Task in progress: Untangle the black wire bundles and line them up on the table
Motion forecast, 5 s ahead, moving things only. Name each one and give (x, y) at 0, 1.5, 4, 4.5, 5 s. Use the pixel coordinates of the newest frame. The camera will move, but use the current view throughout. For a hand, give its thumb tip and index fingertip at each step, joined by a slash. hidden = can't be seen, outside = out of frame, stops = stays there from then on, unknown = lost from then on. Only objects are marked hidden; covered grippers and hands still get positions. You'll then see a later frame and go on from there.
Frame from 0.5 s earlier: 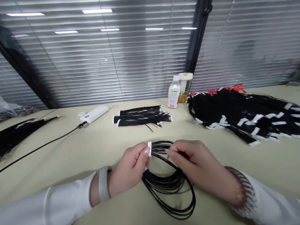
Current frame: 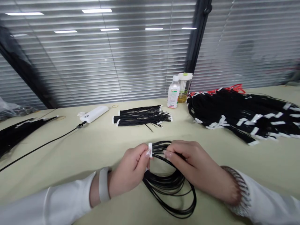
left hand: (149, 151)/(149, 165) (152, 154)/(149, 168) (116, 123)/(115, 122) (119, 126)/(118, 123) (122, 122)/(121, 123)
right hand: (166, 153)/(173, 165) (166, 157)/(161, 144) (230, 99)/(251, 85) (166, 128)/(163, 116) (158, 124)/(156, 113)

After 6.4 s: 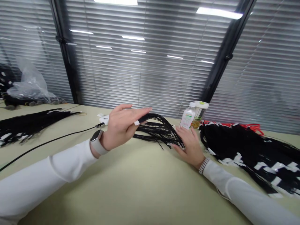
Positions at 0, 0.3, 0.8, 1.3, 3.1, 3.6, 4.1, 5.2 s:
black wire bundle with white connectors and loose ends: (160, 119) (165, 122) (168, 122) (169, 144) (171, 156) (175, 163) (178, 156) (166, 151)
left hand: (138, 119)/(150, 112) (140, 125)/(157, 119) (141, 130)/(168, 119) (148, 122)/(147, 119) (141, 147)/(139, 149) (156, 167)/(160, 157) (157, 155)/(152, 160) (146, 135)/(147, 140)
right hand: (173, 145)/(173, 131) (173, 151)/(172, 136) (182, 150)/(178, 149) (200, 147)/(201, 147) (208, 146)/(203, 145) (203, 147)/(198, 144) unknown

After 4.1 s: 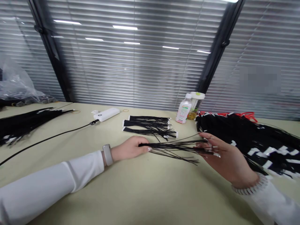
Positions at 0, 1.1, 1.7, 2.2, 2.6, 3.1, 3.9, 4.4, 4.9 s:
black wire bundle with white connectors and loose ends: (174, 148) (163, 144) (164, 148) (163, 149) (165, 150) (162, 150) (159, 149) (165, 162) (167, 162)
left hand: (153, 148)/(148, 154) (141, 129)/(142, 135) (143, 133)/(141, 139) (141, 131)/(141, 137) (148, 142)/(142, 145) (140, 126)/(135, 133) (129, 116)/(131, 119) (153, 148)/(154, 155) (144, 155)/(148, 160)

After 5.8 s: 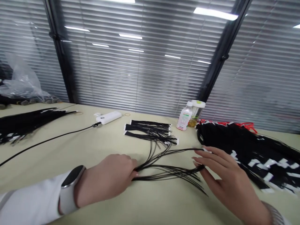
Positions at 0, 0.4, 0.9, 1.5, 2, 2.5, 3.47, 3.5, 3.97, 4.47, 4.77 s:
black wire bundle with white connectors and loose ends: (166, 169) (171, 171) (164, 177) (164, 187) (163, 175) (164, 165) (169, 181) (169, 182) (174, 192) (179, 204) (179, 203)
left hand: (135, 171)/(129, 176) (144, 142)/(136, 151) (149, 149)/(136, 161) (153, 147)/(148, 162) (141, 139)/(141, 153) (138, 133)/(141, 147) (147, 141)/(145, 154) (147, 141)/(145, 154) (149, 145)/(149, 161) (154, 160)/(152, 175) (153, 159)/(153, 175)
right hand: (204, 168)/(196, 161) (221, 166)/(228, 156) (188, 148)/(188, 138) (154, 156)/(150, 135) (174, 162)/(165, 163) (177, 158)/(176, 163) (186, 168)/(178, 169) (185, 167)/(178, 168) (178, 166)/(178, 171) (168, 191)/(175, 209) (171, 184)/(182, 201)

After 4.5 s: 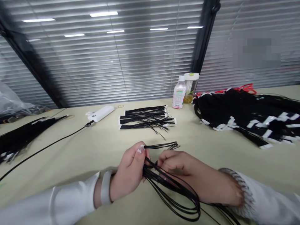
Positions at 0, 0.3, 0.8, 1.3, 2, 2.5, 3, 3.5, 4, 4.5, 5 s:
black wire bundle with white connectors and loose ends: (172, 184) (173, 183) (170, 169) (173, 177) (172, 180) (172, 180) (174, 183) (175, 185) (171, 175) (172, 176) (175, 179)
left hand: (142, 147)/(145, 162) (141, 147)/(146, 161) (140, 135)/(145, 150) (145, 138)/(149, 154) (144, 138)/(149, 156) (146, 139)/(149, 156) (151, 143)/(152, 161) (155, 146)/(153, 164) (145, 136)/(148, 152) (142, 137)/(147, 149) (149, 143)/(152, 157)
right hand: (159, 174)/(168, 189) (163, 167)/(175, 180) (181, 135)/(182, 141) (175, 143)/(167, 133) (172, 150)/(175, 161) (178, 151)/(171, 157) (169, 159)/(171, 162) (171, 157)/(169, 162) (171, 168)/(189, 176) (173, 166)/(185, 177) (160, 169)/(174, 177)

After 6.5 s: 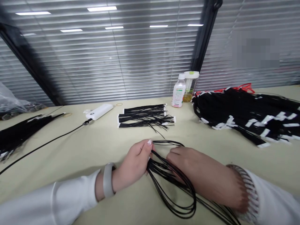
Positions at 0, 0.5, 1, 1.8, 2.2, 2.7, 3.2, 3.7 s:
black wire bundle with white connectors and loose ends: (173, 179) (174, 173) (176, 178) (177, 182) stops
left hand: (153, 139)/(154, 155) (149, 135)/(152, 149) (150, 140)/(154, 154) (154, 144)/(156, 159) (155, 145)/(156, 159) (155, 145)/(156, 160) (155, 145)/(155, 159) (155, 144)/(154, 163)
right hand: (173, 167)/(170, 170) (207, 108)/(201, 103) (171, 149)/(181, 161) (170, 157)/(184, 169) (170, 157)/(185, 169) (170, 158)/(182, 169) (170, 155)/(182, 167) (172, 154)/(179, 164)

